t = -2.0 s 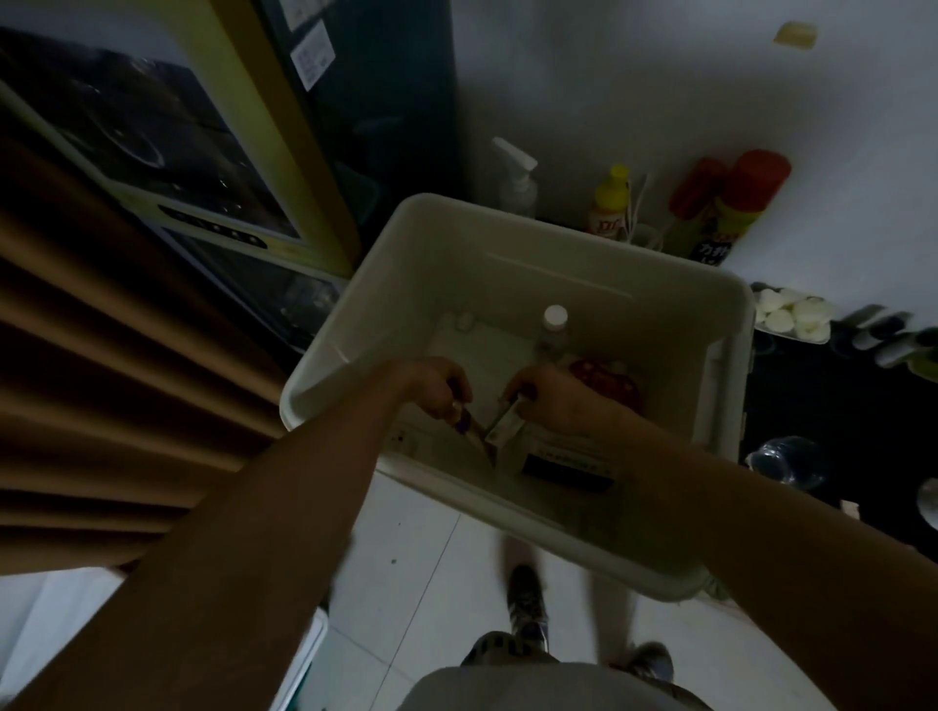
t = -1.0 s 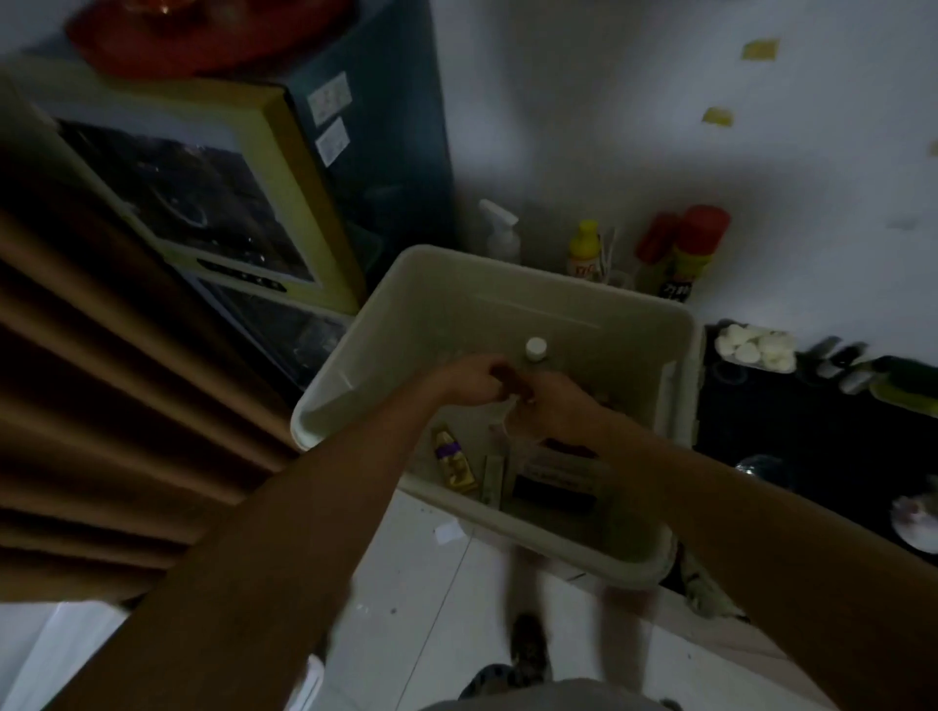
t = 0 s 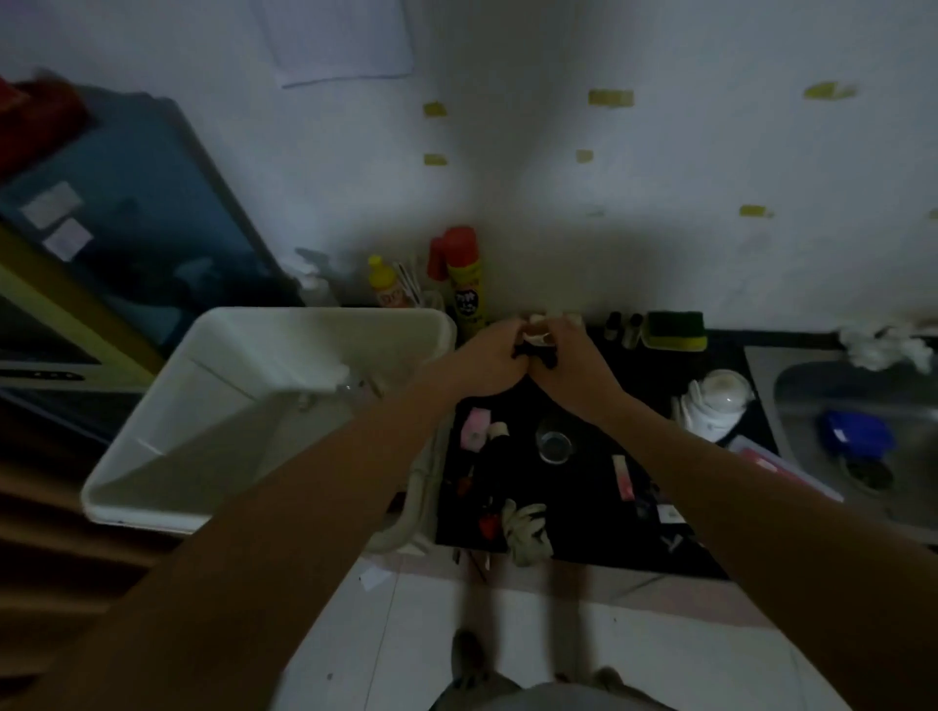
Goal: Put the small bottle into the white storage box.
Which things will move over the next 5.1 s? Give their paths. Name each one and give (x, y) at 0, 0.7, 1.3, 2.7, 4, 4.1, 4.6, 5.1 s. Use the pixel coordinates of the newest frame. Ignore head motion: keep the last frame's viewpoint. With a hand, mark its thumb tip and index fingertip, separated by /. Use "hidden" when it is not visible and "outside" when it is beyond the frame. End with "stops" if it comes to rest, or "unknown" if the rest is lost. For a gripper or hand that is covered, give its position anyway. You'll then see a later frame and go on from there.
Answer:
slim pink-red tube carton: (623, 476) (623, 476) (622, 476) (658, 497) (406, 317) (375, 313) (312, 366) (314, 445)
small bottle with black cap: (665, 513) (665, 513) (665, 513) (686, 487) (431, 337) (397, 331) (343, 370) (336, 431)
left hand: (525, 356)/(537, 346) (630, 461)/(629, 443) (628, 511)/(643, 488) (693, 504)/(687, 505) (418, 321)/(418, 311) (384, 315)/(386, 305) (319, 363)/(314, 375) (305, 441)/(313, 448)
right hand: (529, 362)/(522, 343) (648, 467)/(648, 442) (689, 552)/(688, 511) (694, 483)/(683, 485) (432, 330)/(420, 317) (393, 327)/(381, 308) (328, 383)/(321, 381) (326, 443)/(327, 442)

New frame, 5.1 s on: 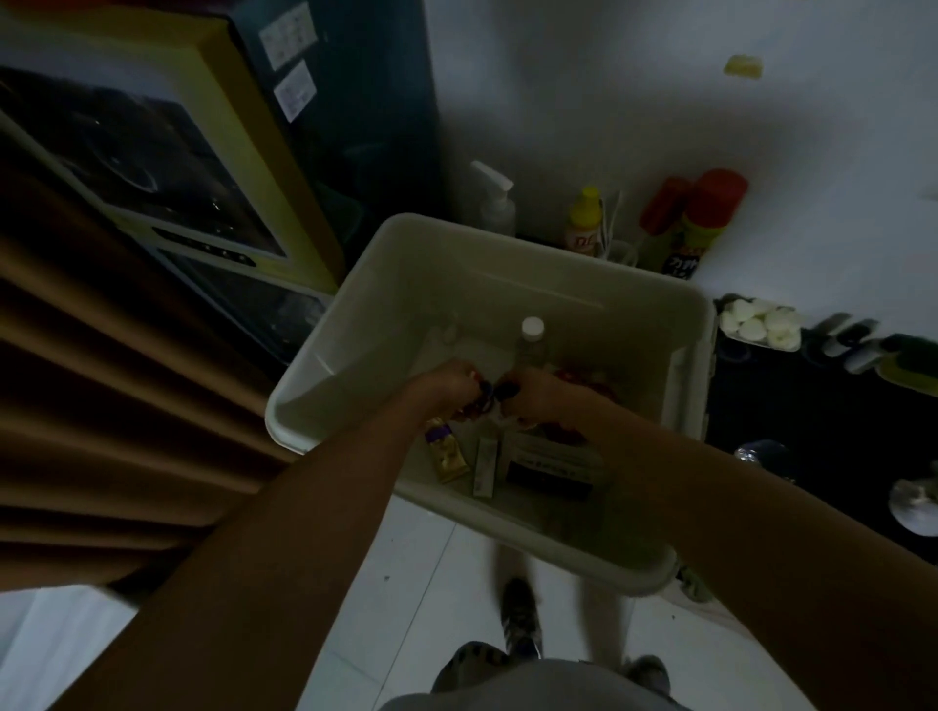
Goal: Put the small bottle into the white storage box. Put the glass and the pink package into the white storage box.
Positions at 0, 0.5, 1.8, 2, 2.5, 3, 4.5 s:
slim pink-red tube carton: (475, 399) (464, 414) hidden hidden hidden hidden hidden
small bottle with black cap: (506, 391) (486, 403) (469, 438) stops
clear drinking glass: (765, 459) (765, 459) (765, 459) (765, 459) (765, 459) (761, 470) (742, 449)
left hand: (481, 399)/(484, 407) (463, 415)/(462, 410) (806, 379)/(795, 337) (859, 433)/(841, 388) (750, 508)/(742, 474) (742, 492)/(730, 461) (683, 439)/(654, 430)
right hand: (507, 408)/(501, 405) (478, 414)/(476, 403) (818, 392)/(804, 359) (884, 458)/(869, 420) (862, 544)/(845, 501) (790, 517)/(801, 456) (747, 474)/(756, 439)

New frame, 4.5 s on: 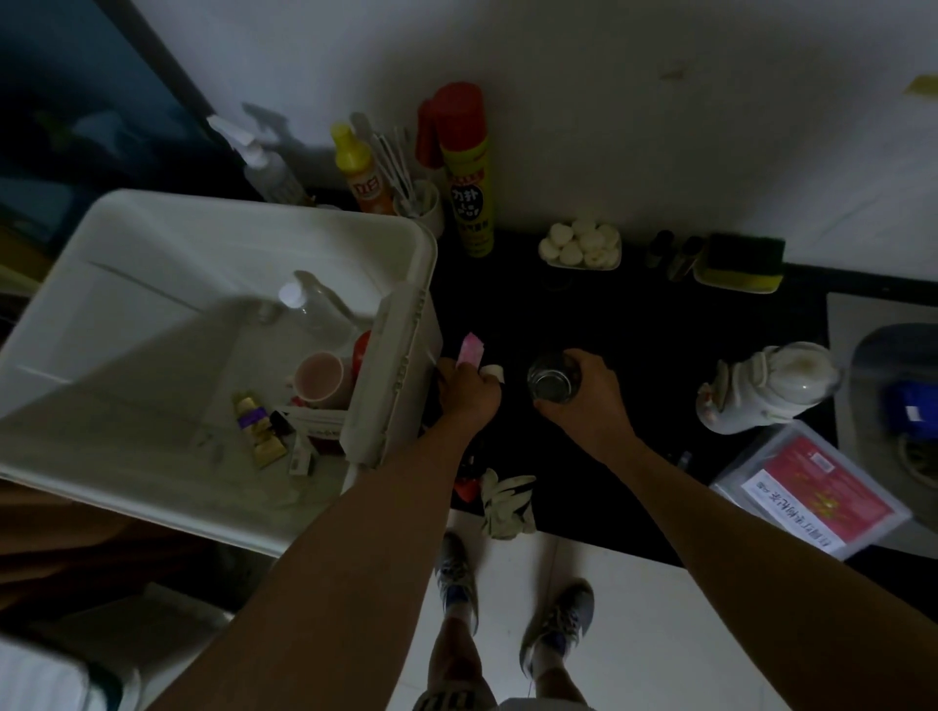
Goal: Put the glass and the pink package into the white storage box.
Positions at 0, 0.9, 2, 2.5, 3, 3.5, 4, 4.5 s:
clear drinking glass: (553, 380) (547, 309) (214, 324) (239, 355) (253, 375) (261, 382) (266, 389) (266, 389)
small pink package: (471, 352) (481, 294) (146, 324) (199, 346) (226, 356) (237, 357) hidden hidden
left hand: (486, 380)/(468, 375) (471, 316)/(475, 294) (134, 317)/(125, 316) (195, 342)/(186, 339) (206, 357)/(209, 352) (220, 357)/(224, 362) (182, 337)/(197, 335) (221, 301)/(235, 278)
right hand: (530, 406)/(552, 368) (504, 357)/(550, 296) (116, 352)/(187, 302) (196, 380)/(219, 351) (213, 391)/(241, 349) (226, 399)/(249, 357) (195, 377)/(215, 343) (232, 328)/(227, 275)

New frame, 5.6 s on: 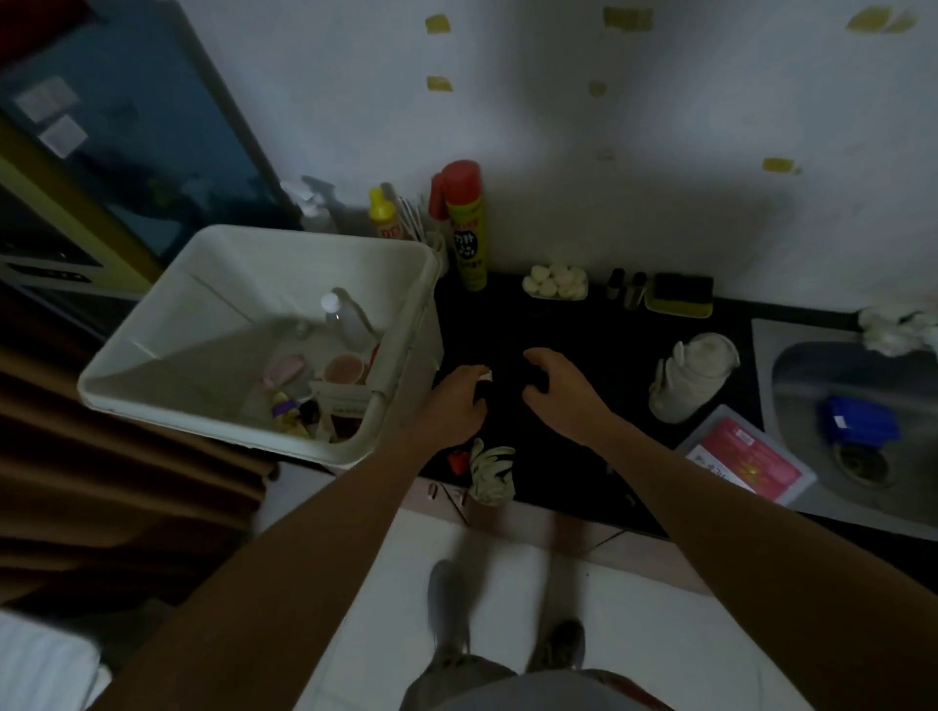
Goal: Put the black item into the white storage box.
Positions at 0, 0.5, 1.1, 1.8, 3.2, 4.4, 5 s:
folded black and cream umbrella: (490, 440) (490, 440) (483, 421) (509, 417) (549, 368) (569, 370) (537, 319)
key bunch with red charm: (457, 460) (454, 444) (450, 426) (466, 426) (491, 392) (515, 397) (480, 340)
left hand: (483, 399)/(492, 390) (461, 430)/(464, 414) (463, 442)/(458, 420) (459, 446)/(460, 431) (493, 370)/(494, 370) (525, 378)/(518, 390) (473, 289)/(486, 322)
right hand: (525, 389)/(529, 353) (491, 420)/(494, 406) (464, 447)/(489, 415) (510, 441)/(523, 410) (540, 392)/(563, 349) (562, 397)/(582, 350) (530, 351)/(550, 296)

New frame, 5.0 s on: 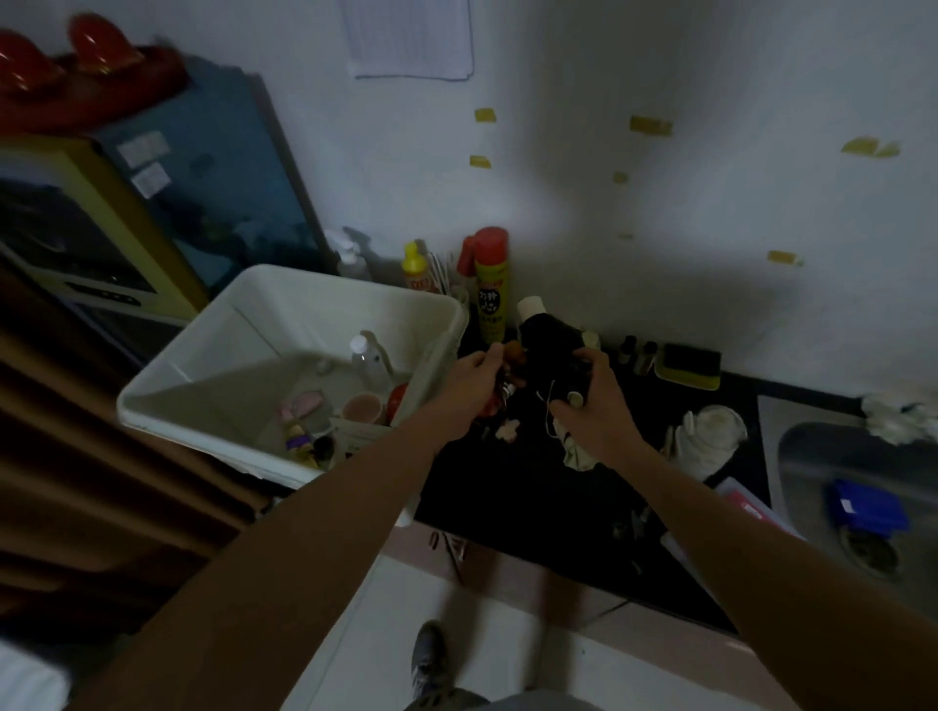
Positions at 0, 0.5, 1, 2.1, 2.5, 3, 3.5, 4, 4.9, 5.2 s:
folded black and cream umbrella: (557, 375) (507, 329) (426, 293) (327, 346) (329, 364) (327, 374) (329, 378) (325, 376) stops
key bunch with red charm: (503, 390) (438, 348) (340, 303) (259, 347) (274, 369) (280, 386) (284, 390) hidden hidden (289, 396)
left hand: (499, 342)/(508, 374) (437, 314)/(446, 313) (335, 264)/(336, 252) (246, 310)/(258, 308) (265, 336)/(271, 330) (269, 357)/(278, 351) (272, 375)/(281, 370) (280, 383)/(293, 380) (334, 337)/(334, 319) (416, 334)/(423, 306)
right hand: (548, 404)/(570, 355) (498, 361)/(515, 307) (406, 323)/(417, 265) (293, 348)/(308, 316) (305, 360)/(314, 342) (307, 365)/(315, 354) (314, 368)/(317, 360) (303, 365)/(305, 365) (345, 337)/(350, 322) (423, 328)/(421, 303)

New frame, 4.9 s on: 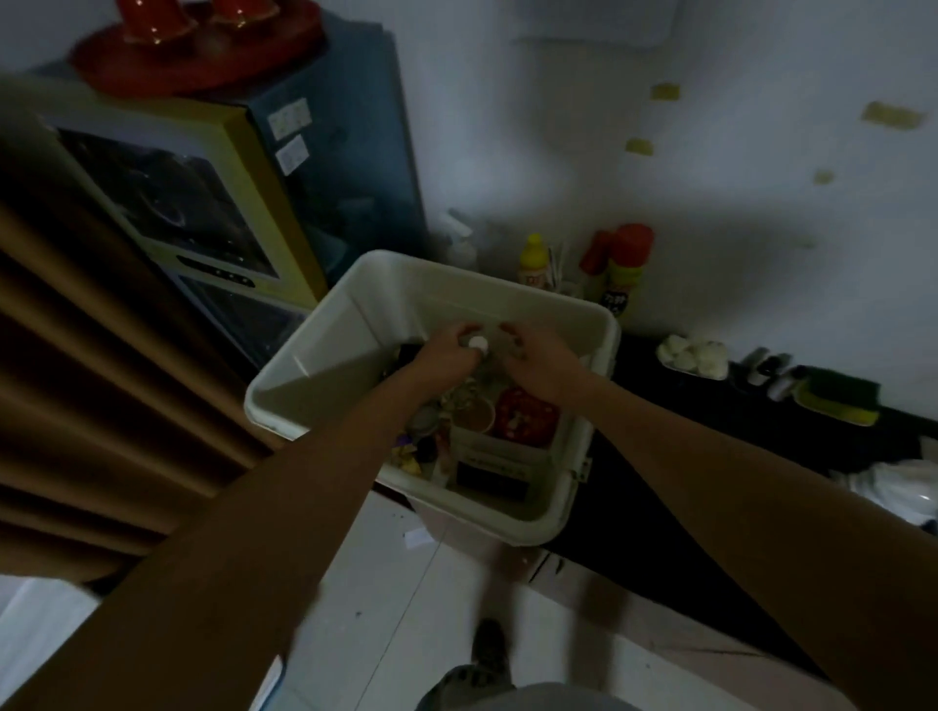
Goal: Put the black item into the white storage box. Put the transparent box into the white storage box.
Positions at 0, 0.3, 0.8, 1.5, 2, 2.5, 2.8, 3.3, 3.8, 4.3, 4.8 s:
transparent box with red label: hidden hidden (884, 622) (884, 622) (904, 621) (898, 633) (896, 645) (910, 634) (862, 519) (661, 376) (488, 330)
left hand: (489, 348)/(481, 326) (599, 360)/(600, 325) (781, 437)/(779, 395) (930, 607)/(924, 567) (920, 634)/outside outside/(907, 600) outside/(932, 633) outside (931, 495)/(909, 497) (662, 329)/(646, 345) (459, 292)/(444, 296)
right hand: (505, 352)/(503, 332) (612, 354)/(603, 322) (820, 442)/(814, 401) outside outside outside outside outside outside (755, 348)/(777, 368) (505, 322)/(535, 301)

